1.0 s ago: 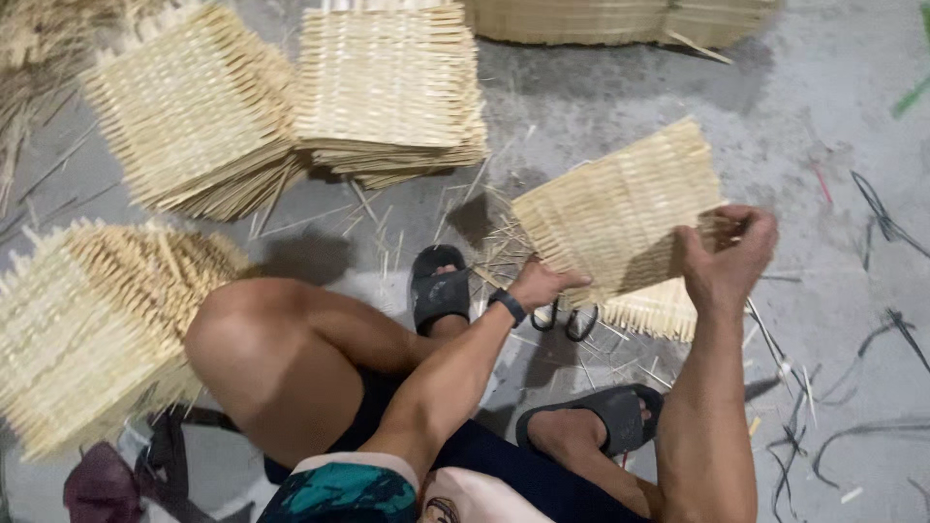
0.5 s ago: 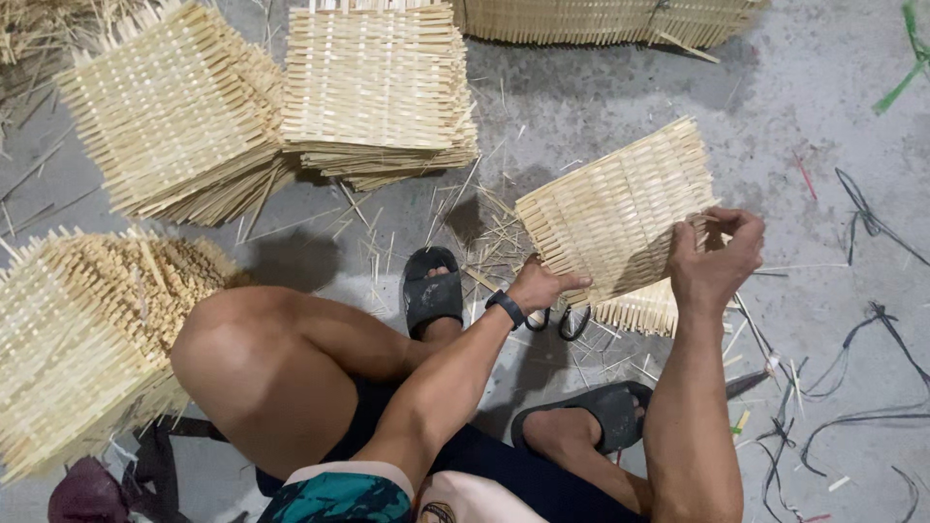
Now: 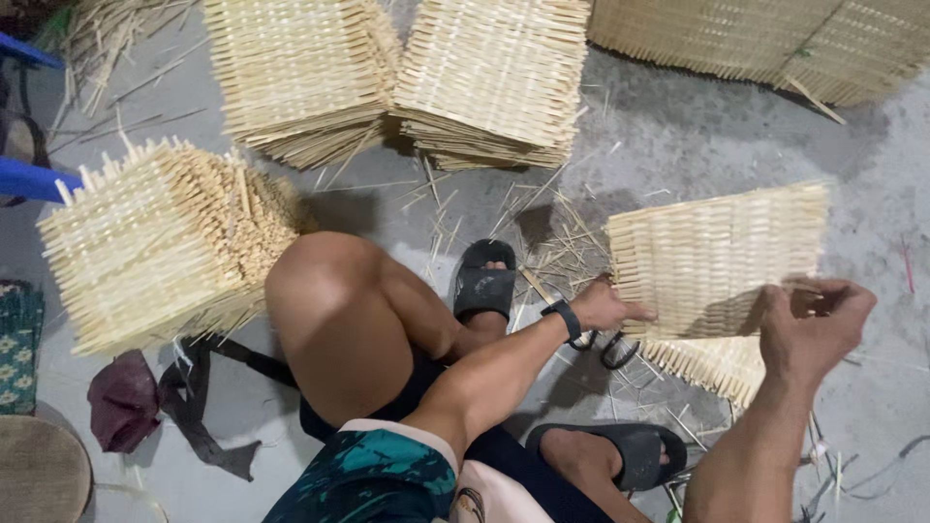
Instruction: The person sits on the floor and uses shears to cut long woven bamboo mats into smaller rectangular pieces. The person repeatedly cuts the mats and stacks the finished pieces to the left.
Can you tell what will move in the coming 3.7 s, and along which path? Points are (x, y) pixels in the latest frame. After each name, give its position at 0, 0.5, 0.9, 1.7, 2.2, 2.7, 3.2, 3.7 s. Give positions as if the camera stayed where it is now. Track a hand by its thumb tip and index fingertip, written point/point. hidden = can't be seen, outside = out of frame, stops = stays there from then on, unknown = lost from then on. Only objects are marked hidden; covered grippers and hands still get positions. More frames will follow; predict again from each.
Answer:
woven bamboo mat piece: (715, 263) (731, 279) (774, 258) (754, 331) (780, 326) (744, 256) (508, 38) (501, 49)
black metal shears: (604, 343) (604, 343) (604, 343) (604, 343) (604, 343) (604, 343) (604, 343) (640, 299)
left hand: (650, 317)/(653, 296) (676, 323)/(670, 299) (722, 333)/(721, 312) (684, 329)/(674, 317) (704, 322)/(700, 301) (656, 244)/(658, 217) (502, 99)/(478, 109) (588, 164)/(579, 156)
right hand: (771, 290)/(817, 292) (780, 294)/(800, 290) (814, 348)/(802, 323) (762, 356)/(763, 357) (799, 352)/(815, 353) (875, 388)/(885, 392) (769, 358)/(769, 358) (596, 315)/(626, 309)

